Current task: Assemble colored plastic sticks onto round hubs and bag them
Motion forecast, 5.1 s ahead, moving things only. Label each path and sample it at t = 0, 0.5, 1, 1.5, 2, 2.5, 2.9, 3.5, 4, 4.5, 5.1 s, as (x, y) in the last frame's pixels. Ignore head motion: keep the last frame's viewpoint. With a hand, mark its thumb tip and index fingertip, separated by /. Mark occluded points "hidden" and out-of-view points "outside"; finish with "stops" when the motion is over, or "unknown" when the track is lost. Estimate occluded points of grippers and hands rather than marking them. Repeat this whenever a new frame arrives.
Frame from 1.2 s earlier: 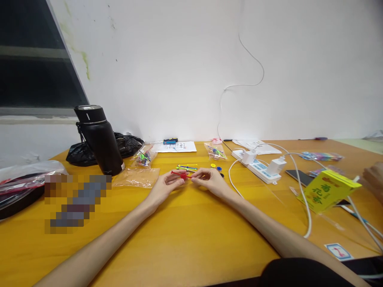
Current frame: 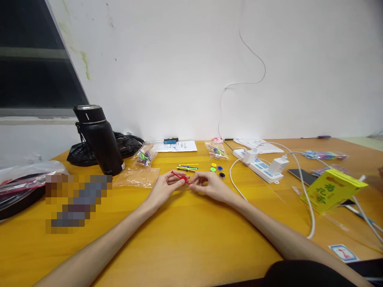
red plastic stick: (181, 179) (182, 179) (181, 177) (187, 182) (167, 179) (117, 203) (115, 204) (114, 205) stops
red round hub: (184, 179) (184, 179) (184, 178) (187, 182) (166, 182) (116, 205) stops
left hand: (187, 180)/(186, 176) (187, 182)/(186, 178) (187, 180)/(185, 174) (190, 187)/(191, 182) (168, 183)/(167, 180) (123, 204)/(118, 205) (122, 203)/(117, 205) (164, 190)/(164, 191) (194, 186)/(193, 182) (195, 188)/(193, 186) (195, 189)/(193, 186)
right hand: (190, 187)/(190, 187) (190, 187)/(190, 187) (191, 184)/(190, 185) (194, 176)/(191, 176) (194, 177)/(191, 177) (194, 183)/(191, 184) (200, 181)/(195, 181) (213, 178)/(213, 177) (192, 189)/(187, 183) (202, 176)/(196, 174) (202, 176)/(195, 174)

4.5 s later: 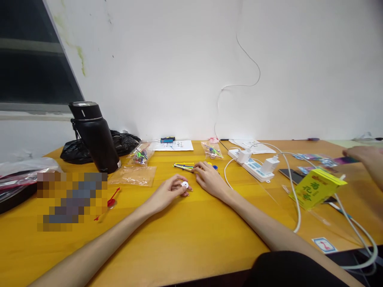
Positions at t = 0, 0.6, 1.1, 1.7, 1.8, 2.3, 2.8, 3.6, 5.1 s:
white plastic stick: (184, 167) (185, 167) (186, 163) (179, 175) (179, 176) (179, 177) (178, 175) (178, 175) hidden
white round hub: (185, 185) (185, 185) (179, 175) (179, 173) (180, 174) (181, 174) (180, 175) (180, 176) hidden
left hand: (190, 186)/(188, 184) (190, 186)/(188, 184) (184, 177)/(183, 170) (182, 177)/(181, 167) (183, 177)/(183, 167) (185, 180)/(184, 168) (185, 177)/(185, 176) (184, 178)/(185, 173) unknown
right hand: (198, 174)/(191, 172) (198, 174)/(191, 173) (196, 168)/(194, 165) (187, 178)/(187, 178) (187, 178)/(187, 178) (187, 178)/(187, 178) (186, 180)/(185, 180) (186, 181)/(185, 182) (187, 185)/(183, 185)

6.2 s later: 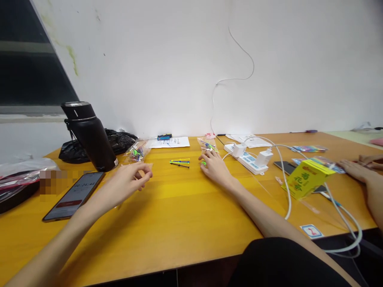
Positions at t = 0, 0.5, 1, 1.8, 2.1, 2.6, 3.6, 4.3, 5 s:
green plastic stick: (180, 163) (180, 163) (180, 163) (180, 163) (180, 163) (182, 164) (183, 164) (181, 161) (173, 168)
green round hub: (204, 163) (204, 164) (179, 177) (178, 180) (178, 180) (178, 180) (178, 180) (174, 172) (173, 167)
left hand: (152, 174)/(151, 178) (177, 173)/(176, 178) (182, 178)/(182, 175) (183, 180)/(181, 179) (183, 181)/(181, 179) (183, 181)/(182, 179) (183, 181)/(182, 179) (177, 173)/(176, 170) (175, 171)/(176, 164)
right hand: (202, 163)/(199, 161) (205, 165)/(201, 164) (180, 181)/(179, 177) (192, 164)/(188, 165) (193, 166)/(188, 163) (194, 167)/(191, 165) (193, 168)/(194, 169) (191, 163)/(193, 164) (182, 171)/(182, 172)

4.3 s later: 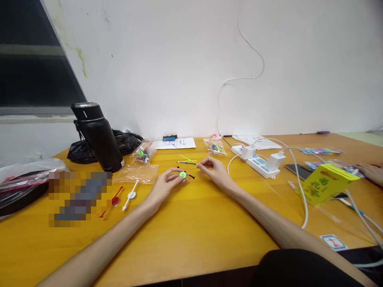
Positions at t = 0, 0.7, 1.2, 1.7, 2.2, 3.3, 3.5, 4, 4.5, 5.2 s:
green plastic stick: (189, 163) (181, 171) (181, 172) (180, 173) (182, 170) (114, 194) (113, 195) (114, 190) stops
green round hub: (183, 175) (182, 170) (182, 172) (182, 174) (181, 169) (116, 192) stops
black round hub: (220, 171) (220, 171) (220, 171) (220, 171) (220, 171) (220, 171) (220, 171) (220, 171) (220, 171) (200, 176)
left hand: (185, 175)/(184, 172) (184, 174)/(183, 167) (185, 175)/(186, 171) (187, 178)/(185, 174) (182, 171)/(183, 167) (119, 191)/(119, 187) (117, 191)/(117, 187) (121, 178)/(120, 177) (178, 180)/(176, 185) (178, 182)/(178, 186)
right hand: (198, 165)/(201, 167) (191, 174)/(190, 174) (188, 180)/(189, 181) (187, 184)/(188, 183) (188, 196)/(185, 193) (189, 191)/(186, 192) (188, 190)/(186, 193) (190, 188)/(186, 190) (194, 179)/(191, 180) (213, 171)/(212, 172)

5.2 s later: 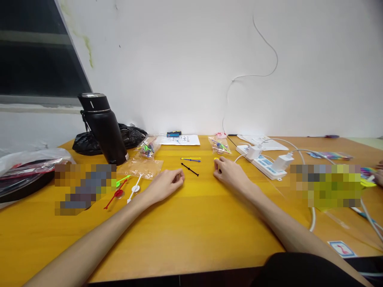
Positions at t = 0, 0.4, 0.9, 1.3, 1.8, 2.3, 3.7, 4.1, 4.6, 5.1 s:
black plastic stick: (190, 169) (190, 169) (193, 172) (193, 167) (192, 171) (189, 161) (186, 166) (185, 166) (186, 169) (187, 169)
black round hub: (205, 173) (192, 176) (187, 170) (183, 167) (185, 168) (184, 166) (185, 166) (186, 166) (188, 169) (188, 169)
left hand: (183, 179)/(183, 182) (194, 177)/(193, 174) (190, 172)/(186, 168) (184, 167)/(183, 164) (185, 169)/(186, 165) (184, 167)/(185, 163) (186, 169)/(185, 163) (188, 171)/(187, 163) (190, 171)/(189, 166) (192, 171)/(189, 166)
right hand: (218, 169)/(217, 170) (196, 177)/(193, 176) (199, 171)/(198, 170) (202, 172)/(202, 173) (201, 174)/(201, 175) (201, 165)/(202, 166) (196, 172)/(196, 176) (196, 174)/(195, 176) (194, 177)/(196, 180) (193, 181)/(194, 182)

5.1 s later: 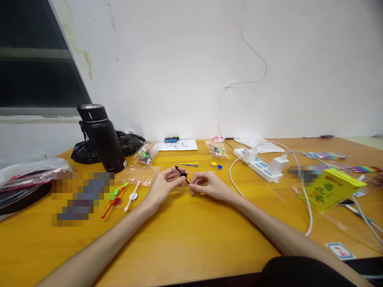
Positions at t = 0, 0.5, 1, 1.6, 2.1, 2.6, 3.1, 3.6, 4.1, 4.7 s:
black plastic stick: (183, 175) (182, 175) (185, 176) (137, 170) (114, 203) (117, 212) stops
black round hub: (184, 175) (183, 176) (185, 176) (136, 169) (116, 200) (119, 207) (118, 207) (119, 210) stops
blue round hub: (220, 167) (220, 167) (220, 167) (220, 167) (220, 167) (220, 167) (220, 167) (220, 167) (220, 168) (192, 179)
left hand: (187, 177)/(186, 171) (187, 177)/(186, 172) (187, 178)/(186, 174) (138, 165)/(141, 162) (121, 201)/(122, 194) (126, 210)/(125, 194) (126, 208)/(126, 189) (123, 203)/(121, 189) (168, 178)/(170, 175) (192, 183)/(192, 178)
right hand: (189, 186)/(191, 188) (189, 187)/(190, 188) (188, 190)/(189, 191) (190, 191)/(190, 192) (191, 190)/(190, 191) (191, 191)/(190, 192) (191, 190)/(190, 192) (198, 176)/(196, 178) (219, 167)/(221, 163) (193, 182)/(193, 177)

